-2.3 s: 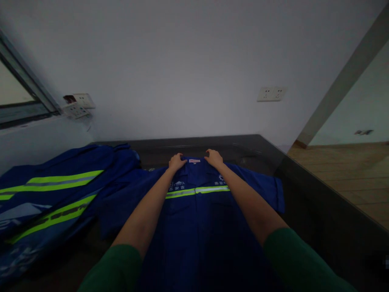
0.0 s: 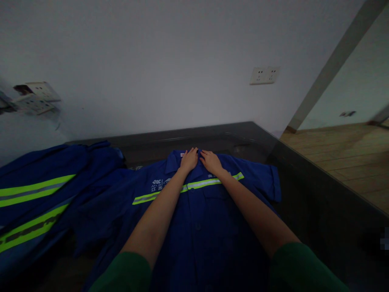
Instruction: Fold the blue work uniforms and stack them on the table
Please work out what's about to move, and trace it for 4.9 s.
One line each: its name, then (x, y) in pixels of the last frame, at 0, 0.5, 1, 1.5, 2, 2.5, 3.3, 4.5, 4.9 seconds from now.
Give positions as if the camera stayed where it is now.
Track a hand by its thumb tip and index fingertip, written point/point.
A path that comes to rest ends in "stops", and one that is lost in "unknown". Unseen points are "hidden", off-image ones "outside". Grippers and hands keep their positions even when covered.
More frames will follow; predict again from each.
left hand: (197, 154)/(199, 149) (195, 157)/(195, 152) (194, 157)/(196, 150) (195, 155)/(195, 148) (173, 156)/(177, 155) (175, 152)/(175, 151) (159, 151)/(160, 153) (146, 166)/(144, 169) (147, 165)/(146, 170)
right hand: (201, 158)/(199, 153) (201, 159)/(199, 151) (197, 160)/(195, 155) (198, 161)/(196, 154) (198, 161)/(197, 153) (198, 161)/(196, 154) (198, 161)/(196, 153) (170, 158)/(167, 156) (170, 158)/(166, 157)

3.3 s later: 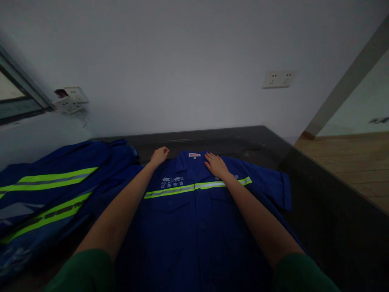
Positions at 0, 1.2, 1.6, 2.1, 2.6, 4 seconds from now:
left hand: (169, 150)/(170, 153) (157, 164)/(156, 166) (158, 163)/(157, 168) (157, 164)/(156, 165) (154, 161)/(153, 166) (108, 196)/(106, 195)
right hand: (206, 162)/(204, 155) (179, 158)/(176, 156) (179, 158)/(175, 157) (173, 163)/(171, 162) (173, 165)/(171, 161) (166, 170)/(166, 164)

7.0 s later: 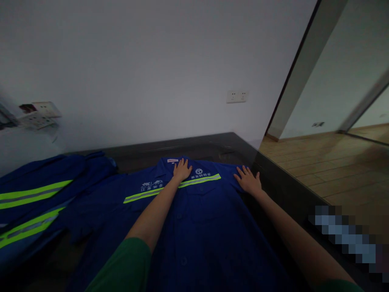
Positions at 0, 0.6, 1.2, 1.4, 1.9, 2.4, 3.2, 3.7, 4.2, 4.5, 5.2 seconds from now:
left hand: (191, 166)/(188, 161) (189, 158)/(185, 152) (187, 158)/(188, 153) (188, 158)/(189, 154) (194, 163)/(193, 158) (194, 164)/(195, 158) (195, 164)/(195, 157) (193, 163)/(192, 156) (188, 157)/(185, 151) (188, 158)/(188, 151) (191, 159)/(188, 153)
right hand: (235, 174)/(237, 168) (236, 165)/(237, 164) (244, 161)/(244, 163) (248, 165)/(250, 166) (244, 163)/(244, 163) (247, 165)/(247, 164) (252, 167)/(250, 165) (242, 172)/(238, 170) (239, 176)/(235, 169) (241, 174)/(239, 171) (256, 181)/(250, 177)

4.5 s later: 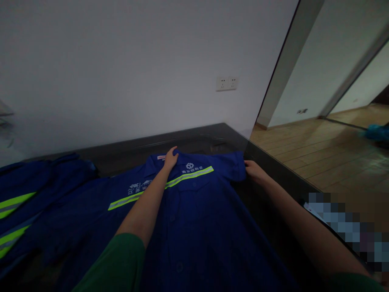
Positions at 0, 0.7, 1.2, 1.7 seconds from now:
left hand: (177, 155)/(177, 146) (181, 156)/(177, 148) (186, 163)/(182, 156) (186, 163)/(182, 155)
right hand: (234, 168)/(232, 165) (250, 173)/(243, 170) (229, 167)/(230, 160) (196, 165)/(196, 158)

